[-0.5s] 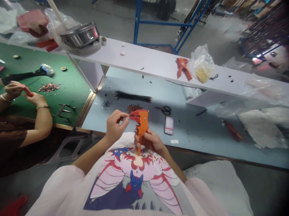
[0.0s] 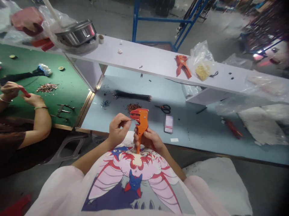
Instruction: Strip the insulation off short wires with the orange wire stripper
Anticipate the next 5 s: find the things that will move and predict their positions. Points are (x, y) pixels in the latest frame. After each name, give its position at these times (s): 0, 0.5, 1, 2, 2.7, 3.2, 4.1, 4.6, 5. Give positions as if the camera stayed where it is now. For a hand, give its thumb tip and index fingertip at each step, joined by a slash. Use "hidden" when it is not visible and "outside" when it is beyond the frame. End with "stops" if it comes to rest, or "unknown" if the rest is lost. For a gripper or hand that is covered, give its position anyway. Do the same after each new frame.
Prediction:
orange wire stripper: (142, 124) (144, 122) (145, 117) (140, 116) (152, 120) (153, 125) (129, 121) (128, 126) (127, 128)
short black wire: (129, 121) (136, 123) (136, 121) (131, 118) (137, 123) (136, 130) (113, 119) (110, 117) (116, 119)
left hand: (129, 121)/(129, 123) (139, 124)/(138, 123) (139, 121)/(140, 120) (131, 118)/(131, 118) (136, 124)/(139, 123) (136, 131)/(137, 129) (111, 120)/(113, 120) (111, 117)/(113, 117) (108, 108)/(109, 108)
right hand: (144, 132)/(136, 130) (146, 129)/(138, 130) (146, 124)/(139, 127) (140, 116)/(137, 118) (142, 129)/(142, 124) (140, 130)/(141, 127) (134, 126)/(133, 123) (131, 133)/(130, 131) unknown

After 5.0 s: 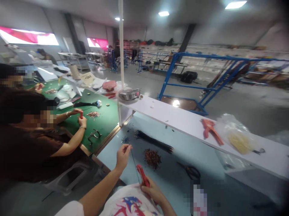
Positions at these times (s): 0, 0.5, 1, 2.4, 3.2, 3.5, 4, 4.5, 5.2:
orange wire stripper: (141, 178) (140, 181) hidden (164, 191) (164, 191) (164, 191) (158, 190) (162, 191) (176, 190)
short black wire: (134, 162) (133, 163) (133, 154) (135, 163) (139, 160) (138, 153) (125, 146) (139, 169) (146, 167)
left hand: (131, 146)/(131, 147) (136, 152)/(135, 152) (127, 136)/(127, 134) (133, 151)/(132, 151) (135, 150)/(132, 152) (131, 145)/(130, 147) (127, 147)/(129, 148) (137, 171)/(141, 171) (147, 170)/(146, 168)

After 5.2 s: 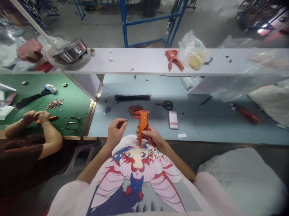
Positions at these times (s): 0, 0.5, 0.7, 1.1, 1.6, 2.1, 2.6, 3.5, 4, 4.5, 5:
orange wire stripper: (143, 123) (130, 128) (130, 128) (130, 128) (131, 128) (133, 126) (136, 125) (140, 126) (136, 130) (137, 128) (138, 127)
short black wire: (126, 121) (127, 123) (129, 124) (130, 126) (134, 132) (134, 131) (135, 132) (136, 132) (134, 130) (132, 130) (126, 124)
left hand: (127, 123)/(126, 122) (129, 124)/(131, 123) (129, 125)/(132, 124) (130, 126)/(133, 125) (136, 133)/(137, 132) (136, 133)/(138, 132) (136, 134)/(138, 133) (136, 133)/(137, 133) (134, 131)/(136, 131) (131, 131)/(134, 131) (125, 126)/(126, 125)
right hand: (142, 131)/(138, 126) (141, 135)/(135, 130) (140, 134)/(135, 129) (140, 134)/(136, 128) (137, 134)/(137, 130) (138, 131)/(138, 127) (140, 129)/(141, 126) (144, 130)/(144, 122) (143, 135)/(140, 126) (145, 137)/(140, 128) (140, 137)/(136, 131)

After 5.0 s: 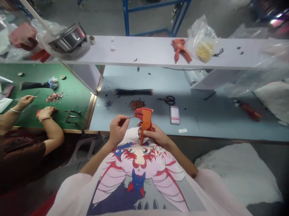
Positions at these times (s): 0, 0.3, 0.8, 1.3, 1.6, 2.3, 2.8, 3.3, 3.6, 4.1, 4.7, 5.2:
orange wire stripper: (145, 121) (146, 121) (146, 121) (146, 122) (145, 121) (145, 120) (149, 114) (147, 115) (144, 116) (146, 118) (142, 118) (140, 112)
short black wire: (129, 118) (130, 115) (131, 115) (130, 116) (129, 115) (130, 115) (125, 113) (126, 114) (127, 113) (130, 114) (128, 116) (129, 110)
left hand: (128, 120)/(129, 120) (129, 117)/(130, 116) (131, 117)/(132, 116) (130, 118)/(132, 117) (130, 117)/(131, 115) (132, 115)/(133, 115) (127, 114)/(127, 114) (128, 114)/(128, 115) (127, 114)/(127, 114) (131, 115)/(131, 115) (129, 116)/(130, 117) (132, 110)/(132, 111)
right hand: (143, 131)/(139, 125) (144, 132)/(139, 126) (144, 132)/(140, 128) (143, 132)/(140, 130) (141, 131)/(140, 131) (141, 128)/(145, 132) (146, 118)/(147, 120) (147, 124)/(145, 117) (145, 126)/(140, 119) (145, 128)/(141, 122) (141, 127)/(137, 122) (139, 119)/(137, 117)

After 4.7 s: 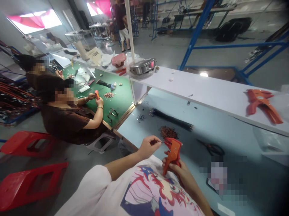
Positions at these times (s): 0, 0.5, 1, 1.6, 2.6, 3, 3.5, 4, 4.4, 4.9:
orange wire stripper: (173, 153) (173, 145) (168, 140) (162, 143) (156, 143) (155, 141) (156, 132) (163, 147) (161, 144) (161, 146)
short black wire: (161, 142) (163, 136) (156, 133) (149, 133) (147, 132) (145, 129) (147, 121) (150, 135) stops
left hand: (162, 143)/(161, 144) (166, 138)/(165, 138) (157, 133)/(157, 134) (148, 134)/(148, 135) (146, 133)/(147, 133) (144, 131)/(146, 131) (146, 123)/(147, 122) (150, 136)/(151, 137) (150, 134)/(151, 134) (150, 136)/(151, 136)
right hand: (169, 162)/(165, 153) (169, 151)/(167, 146) (161, 147)/(160, 145) (154, 150)/(157, 144) (150, 150)/(149, 145) (149, 147)/(147, 145) (152, 136)/(150, 136) (159, 151)/(156, 152) (157, 149)/(154, 149) (157, 151)/(154, 152)

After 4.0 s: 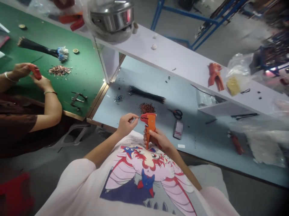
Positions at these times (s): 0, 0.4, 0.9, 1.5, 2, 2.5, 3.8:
short black wire: (137, 118) (138, 116) (138, 118) (138, 118) (138, 117) (143, 123) (135, 133)
left hand: (137, 119)/(138, 119) (138, 117)/(138, 117) (138, 119)/(138, 119) (138, 119)/(138, 120) (139, 118)/(139, 119) (143, 124)/(145, 125) (139, 121)/(138, 121)
right hand: (149, 131)/(145, 132) (148, 131)/(143, 131) (148, 132)/(143, 133) (147, 131)/(144, 134) (147, 128)/(146, 133) (149, 129)/(150, 126) (146, 136)/(148, 134)

